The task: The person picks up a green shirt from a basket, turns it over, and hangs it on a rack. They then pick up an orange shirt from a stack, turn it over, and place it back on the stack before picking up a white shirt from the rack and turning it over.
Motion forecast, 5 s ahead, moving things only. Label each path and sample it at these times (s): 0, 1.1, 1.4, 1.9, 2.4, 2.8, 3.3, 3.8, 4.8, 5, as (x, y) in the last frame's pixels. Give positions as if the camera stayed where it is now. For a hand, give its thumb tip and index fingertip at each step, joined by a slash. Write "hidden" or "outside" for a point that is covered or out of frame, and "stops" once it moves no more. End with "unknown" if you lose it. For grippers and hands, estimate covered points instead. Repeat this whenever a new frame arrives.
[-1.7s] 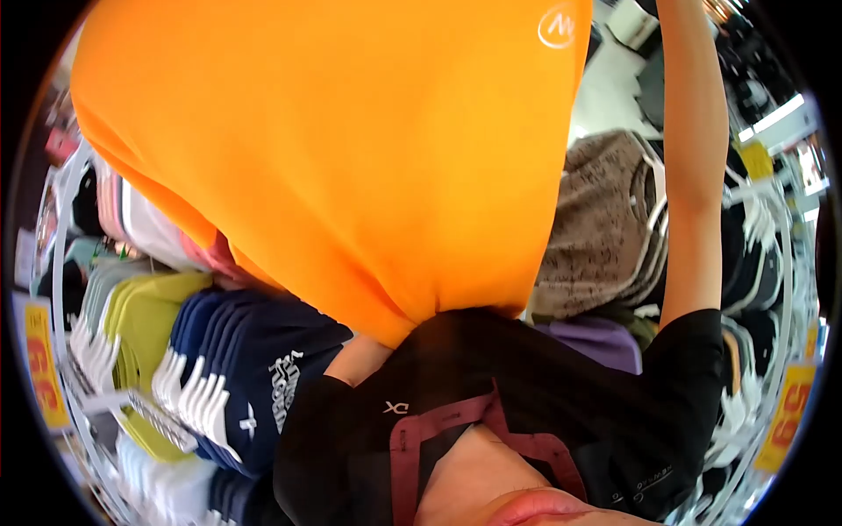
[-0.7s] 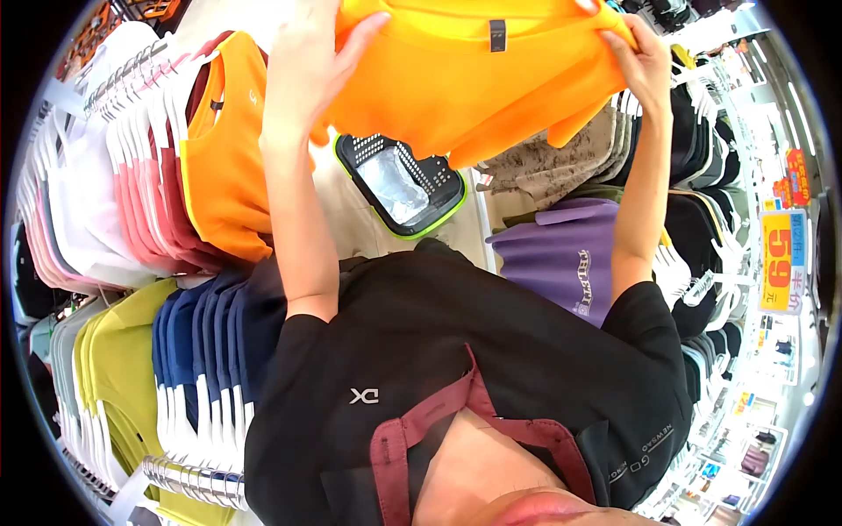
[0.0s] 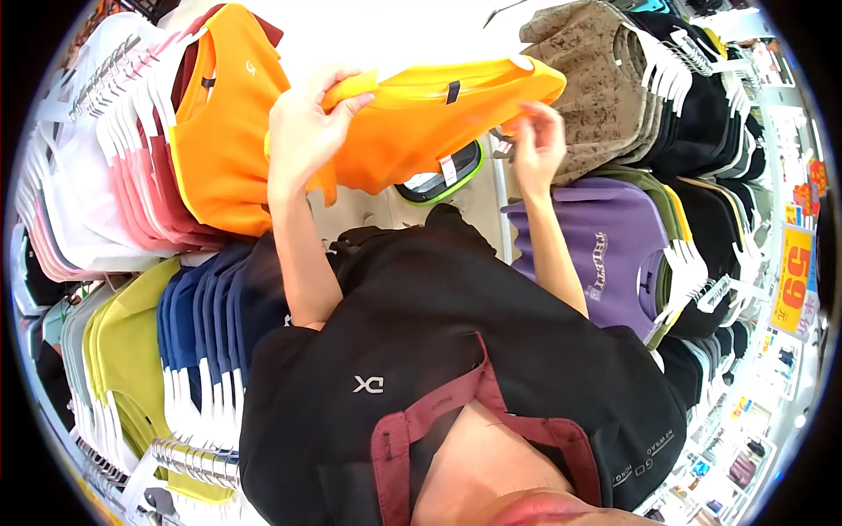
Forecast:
orange T-shirt on a white hanger: (414, 125) (394, 109) (403, 109) (401, 115) (412, 137) (430, 150) (409, 126) (387, 107) (392, 128) (399, 127)
left hand: (367, 93)/(356, 76) (340, 92)/(332, 77) (339, 92)/(332, 77) (284, 106)/(275, 78) (216, 124)/(202, 91) (237, 120)/(225, 84) (279, 88)/(270, 65) (327, 72)/(319, 60) (336, 95)/(330, 84) (341, 94)/(334, 81)
right hand: (522, 118)/(528, 105) (438, 113)/(429, 120) (441, 116)/(431, 121) (510, 134)/(510, 127) (510, 156)/(511, 147) (449, 191)/(446, 183) unknown

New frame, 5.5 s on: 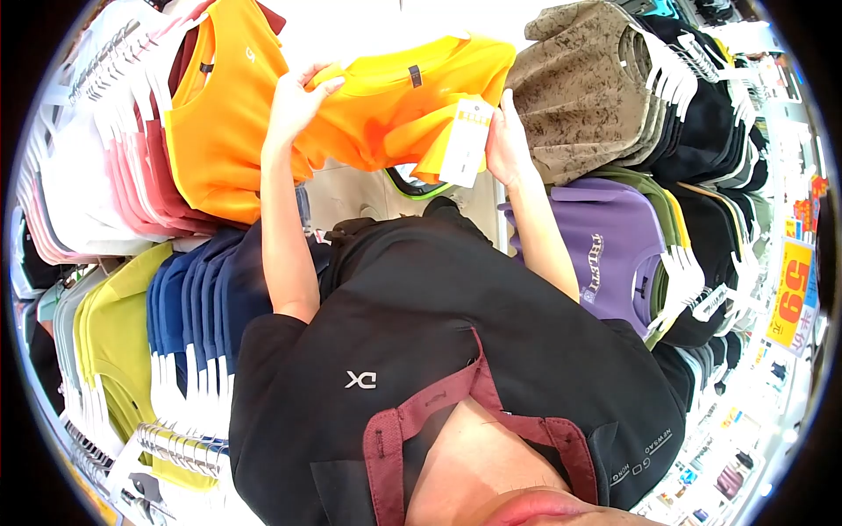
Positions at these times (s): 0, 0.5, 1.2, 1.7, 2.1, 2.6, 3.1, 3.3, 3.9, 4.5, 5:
orange T-shirt on a white hanger: (397, 114) (391, 109) (383, 85) (391, 77) (385, 79) (387, 84) (389, 75) (387, 76) (406, 81) (388, 86) (313, 92)
left hand: (340, 80)/(334, 67) (328, 77)/(323, 65) (309, 49)/(303, 36) (308, 30)/(300, 15) (291, 22)/(282, 4) (303, 20)/(293, 1) outside outside (320, 41)/(313, 19) (289, 64)/(281, 48) (217, 81)/(203, 81)
right hand: (510, 88)/(465, 86) (517, 95)/(464, 96) (507, 120)/(478, 121) (488, 128)/(479, 124) (490, 135)/(483, 127) (506, 126)/(491, 125) (502, 133)/(492, 130) (491, 142)/(482, 139) (542, 94)/(552, 86) (515, 60)/(520, 40) (460, 110)/(460, 98)

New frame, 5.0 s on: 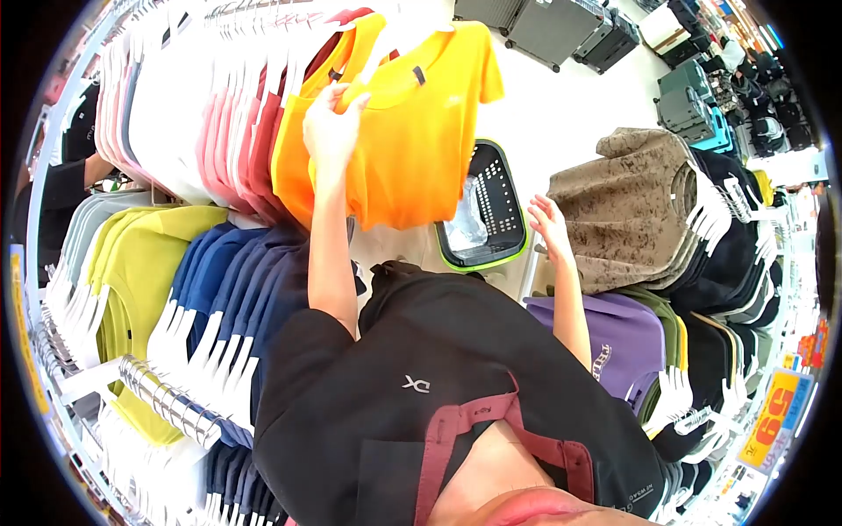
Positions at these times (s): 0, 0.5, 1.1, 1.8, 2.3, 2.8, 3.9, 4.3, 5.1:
orange T-shirt on a white hanger: (405, 138) (352, 120) (343, 122) stops
black shopping basket with green handles: (480, 208) (480, 208) (480, 208) (480, 208) (526, 182) (565, 134) (614, 86) (634, 81) (678, 110)
left hand: (363, 98)/(348, 90) (327, 95)/(311, 94) (446, 94)/(443, 73) (461, 188)/(465, 185) (475, 176)/(474, 178) (525, 128)/(518, 138) (587, 72)/(589, 72) (604, 68)/(605, 68) (661, 97)/(663, 98)
right hand: (534, 207)/(535, 196) (496, 255)/(495, 254) (504, 289)/(504, 290) (522, 234)/(525, 242) (507, 229)/(504, 240) (509, 141)/(503, 143) (591, 228)/(591, 230) (564, 165)/(560, 166) (593, 145)/(588, 143)

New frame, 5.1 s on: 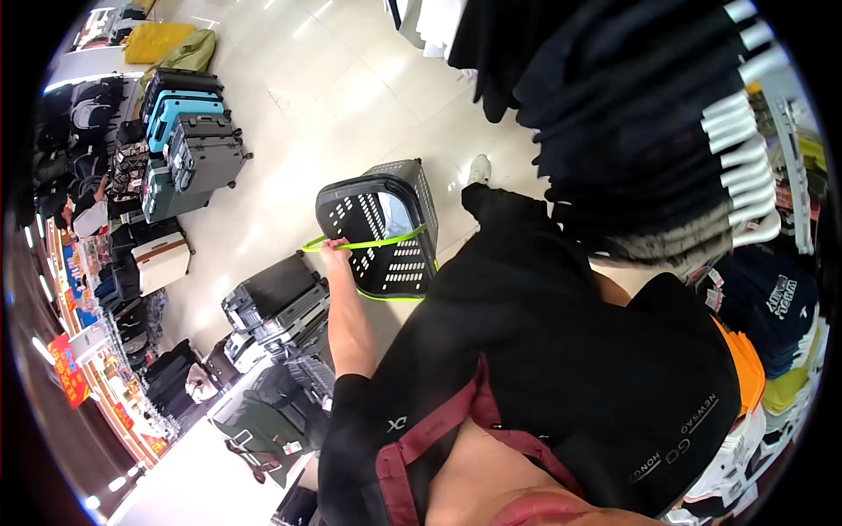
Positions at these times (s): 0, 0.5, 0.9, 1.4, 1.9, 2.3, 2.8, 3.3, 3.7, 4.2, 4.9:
black shopping basket with green handles: (378, 234) (320, 160) (310, 85) outside outside outside outside outside stops
left hand: (322, 241)/(326, 240) (284, 149)/(284, 145) (286, 79)/(290, 77) outside outside outside outside outside outside stops
right hand: (563, 253)/(562, 255) (523, 201)/(521, 205) (459, 143)/(459, 148) (392, 57)/(392, 61) (400, 20)/(400, 24) (350, 22)/(349, 27) outside outside outside outside outside

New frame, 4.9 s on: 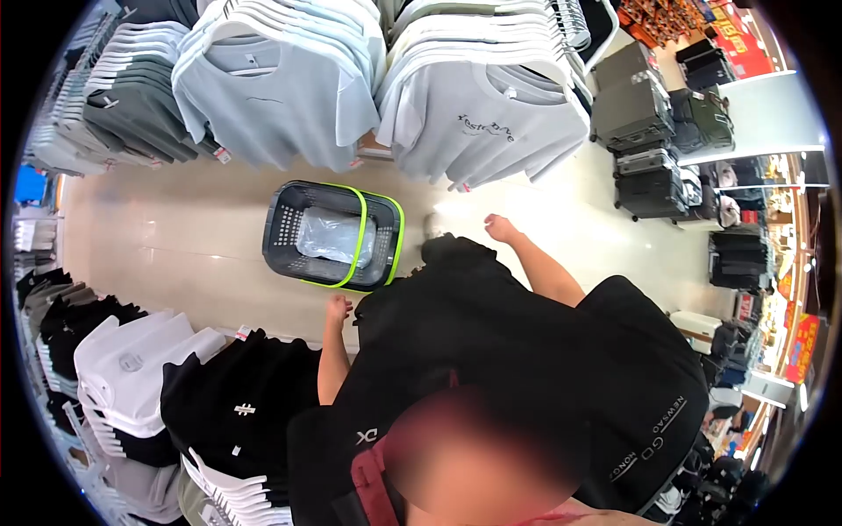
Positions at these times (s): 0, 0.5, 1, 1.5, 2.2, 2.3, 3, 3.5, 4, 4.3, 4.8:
light grey T-shirt with black lettering on a hanger: (483, 130) (483, 130) (483, 130) (483, 130) (483, 130) (484, 130) (491, 136) (512, 145) (503, 155) (494, 162) (498, 163)
left hand: (344, 293)/(346, 294) (463, 173)/(485, 172) (627, 494)/(735, 440) (583, 510)/outside (462, 253)/(476, 238) (464, 252)/(479, 237) (536, 253)/(547, 240) (547, 182)/(558, 167) (443, 151)/(437, 123) (398, 148)/(397, 128) (395, 151)/(397, 133)
right hand: (485, 226)/(484, 222) (457, 211)/(457, 211) (463, 220)/(461, 219) (463, 220)/(460, 220) (577, 113)/(581, 101) (578, 111)/(585, 99) (585, 109)/(587, 104) (620, 121)/(622, 117) (610, 126)/(612, 121) (601, 123)/(603, 118) (612, 111)/(612, 105)

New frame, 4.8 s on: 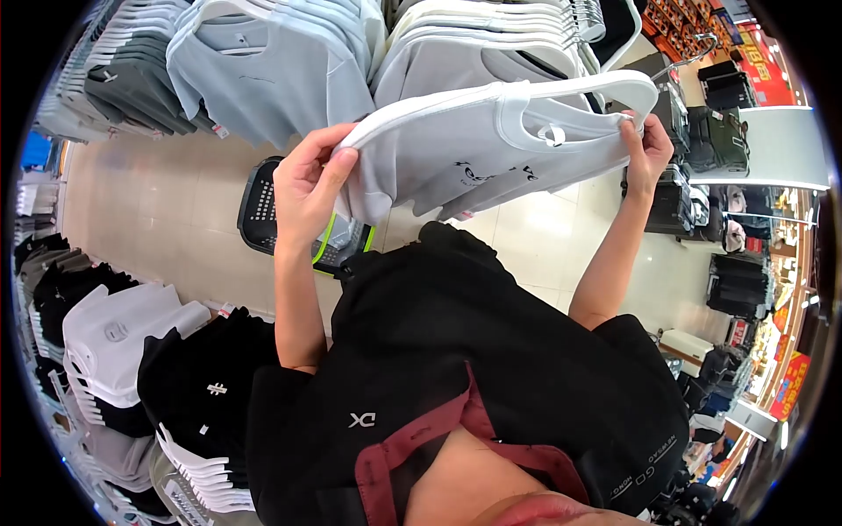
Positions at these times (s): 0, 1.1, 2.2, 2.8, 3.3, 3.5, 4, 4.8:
light grey T-shirt with black lettering on a hanger: (493, 163) (473, 186) (477, 194) (480, 190) (494, 188) (497, 176) (490, 165) (479, 187)
left hand: (351, 149)/(356, 128) (382, 182)/(389, 156) (353, 194)/(359, 125) (332, 189)/(347, 110) (359, 142)/(362, 102) (442, 122)/(375, 65) (402, 89)/(409, 69) (361, 105)/(395, 90)
right hand: (624, 119)/(625, 112) (589, 151)/(597, 136) (605, 150)/(605, 133) (610, 139)/(609, 123) (628, 150)/(635, 133) (624, 159)/(635, 140) (608, 160)/(622, 141) (627, 168)/(641, 145)

